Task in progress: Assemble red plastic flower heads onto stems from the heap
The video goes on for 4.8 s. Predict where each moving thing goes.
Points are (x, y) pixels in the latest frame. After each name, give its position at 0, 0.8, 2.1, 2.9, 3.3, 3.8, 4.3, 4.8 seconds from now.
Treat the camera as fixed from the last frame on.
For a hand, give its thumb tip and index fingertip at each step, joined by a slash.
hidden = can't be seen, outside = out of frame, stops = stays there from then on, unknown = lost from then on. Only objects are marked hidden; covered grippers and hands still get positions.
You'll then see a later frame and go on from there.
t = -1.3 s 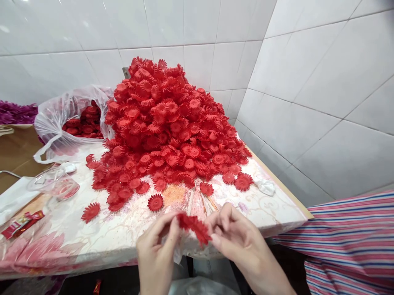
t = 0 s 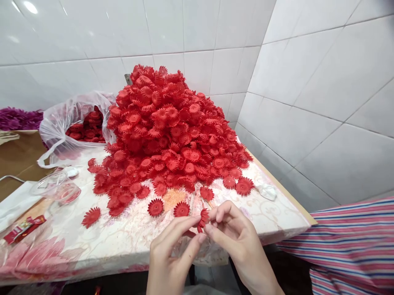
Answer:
red plastic flower head: (203, 219) (203, 231) (202, 232) (179, 217) (202, 231) (204, 229) (207, 236) (221, 225)
left hand: (202, 234)/(203, 225) (208, 246)/(204, 232) (202, 244)/(204, 241) (173, 222)/(175, 218) (196, 239)/(201, 234) (200, 243)/(203, 240) (211, 247)/(209, 251) (170, 221)/(172, 226)
right hand: (207, 223)/(221, 226) (205, 235)/(222, 235) (202, 243)/(220, 242) (217, 207)/(216, 204) (205, 235)/(217, 230) (207, 238)/(219, 233) (208, 256)/(224, 231) (224, 237)/(235, 224)

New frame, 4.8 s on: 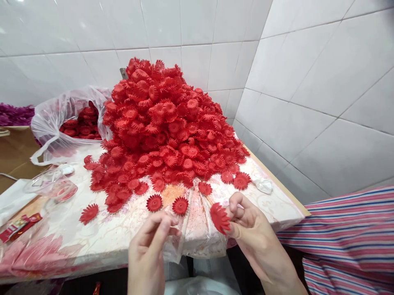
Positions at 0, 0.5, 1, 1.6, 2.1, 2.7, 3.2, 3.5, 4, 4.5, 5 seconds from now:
red plastic flower head: (220, 218) (209, 229) (209, 237) (160, 208) (172, 208) (130, 190) hidden hidden hidden hidden hidden
left hand: (169, 215)/(171, 220) (209, 239)/(209, 246) (206, 233)/(204, 245) (159, 209)/(155, 210) (166, 207)/(163, 203) (137, 190)/(128, 181) (166, 201)/(169, 193) (183, 209)/(187, 201) (185, 210)/(190, 204) (186, 210)/(191, 205) (186, 212)/(184, 200)
right hand: (222, 229)/(233, 216) (208, 248)/(223, 223) (216, 244)/(220, 222) (242, 199)/(243, 188) (236, 169)/(233, 162) (242, 182)/(240, 179) (204, 194)/(193, 191) (221, 170)/(216, 157) (225, 166)/(229, 162) (233, 163)/(239, 161) (230, 174)/(227, 169)

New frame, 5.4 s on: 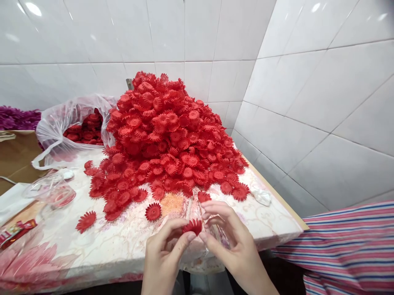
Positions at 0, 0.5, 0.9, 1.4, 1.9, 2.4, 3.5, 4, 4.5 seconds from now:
red plastic flower head: (193, 227) (204, 237) (205, 244) (204, 256) (196, 257) (190, 253) (207, 231) (202, 231) (215, 224)
left hand: (191, 230)/(190, 229) (202, 250)/(200, 238) (201, 250)/(200, 238) (204, 266)/(201, 251) (198, 263)/(195, 256) (193, 260)/(192, 256) (208, 248)/(207, 243) (192, 239)/(199, 241) (82, 200)/(84, 193)
right hand: (204, 232)/(204, 215) (207, 244)/(211, 231) (213, 245)/(219, 239) (209, 248)/(216, 239) (201, 256)/(208, 242) (193, 260)/(203, 246) (211, 236)/(220, 232) (208, 245)/(216, 245) (227, 221)/(238, 221)

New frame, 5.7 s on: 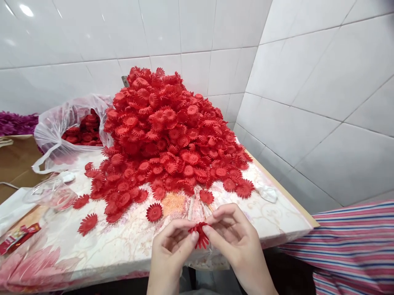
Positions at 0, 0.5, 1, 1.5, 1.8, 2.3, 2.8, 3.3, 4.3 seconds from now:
red plastic flower head: (154, 212) (154, 212) (154, 212) (154, 212) (154, 212) (154, 212) (154, 212) (155, 212) (193, 239)
red plastic flower head: (199, 234) (205, 238) (208, 240) (210, 242) (208, 244) (173, 221) hidden hidden hidden
red plastic flower head: hidden hidden hidden hidden hidden (243, 206) (219, 208) (244, 190) (244, 190)
left hand: (202, 230)/(194, 227) (203, 240)/(198, 238) unknown
right hand: (203, 225)/(215, 221) (216, 234)/(229, 231) (215, 236)/(229, 231) (215, 235)/(229, 236) (214, 240)/(224, 244) (253, 208)/(266, 210) (233, 206)/(230, 208) (240, 201)/(237, 194) (199, 241)/(207, 229)

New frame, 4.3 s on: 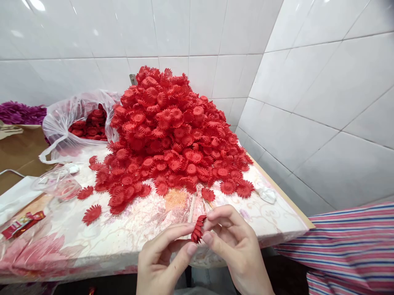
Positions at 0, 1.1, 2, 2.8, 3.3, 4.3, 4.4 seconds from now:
red plastic flower head: (198, 229) (178, 223) (171, 211) (161, 210) stops
red plastic flower head: hidden (198, 232) hidden (208, 217) (203, 229) (206, 231) (205, 232)
left hand: (201, 240)/(194, 233) (171, 213)/(155, 198) (160, 206)/(156, 199) (165, 216)/(167, 210) (200, 228)/(202, 237) (214, 244)/(208, 240) (213, 243)/(206, 242)
right hand: (203, 232)/(211, 221) (215, 236)/(217, 225) unknown

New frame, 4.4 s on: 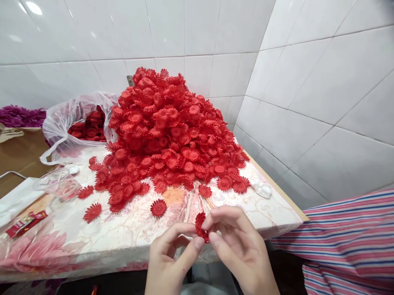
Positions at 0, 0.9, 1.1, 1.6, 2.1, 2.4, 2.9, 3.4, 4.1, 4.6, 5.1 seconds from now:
red plastic flower head: (158, 208) (158, 208) (158, 208) (158, 208) (158, 208) (158, 208) (158, 208) (158, 208) (178, 216) (196, 227) (193, 223)
red plastic flower head: (202, 227) (205, 228) (204, 227) (202, 228) (187, 228) (177, 231) (194, 240) (240, 183) stops
left hand: (207, 235)/(201, 235) (204, 234)/(199, 232) (200, 228)/(196, 228) (183, 219)/(197, 234) (193, 219)/(202, 219) (178, 217)/(192, 250) (168, 232)/(190, 270) (134, 186)/(122, 177) (178, 218)/(172, 207) (201, 241)/(193, 228) (184, 224)/(176, 207)
right hand: (210, 231)/(212, 220) (215, 221)/(213, 214) (218, 216)/(214, 213) (211, 228)/(213, 218) (214, 226)/(216, 214) (234, 215)/(229, 209) (205, 238)/(207, 220) (242, 180)/(243, 171) (190, 225)/(190, 222) (196, 235)/(201, 227) (201, 224)/(206, 220)

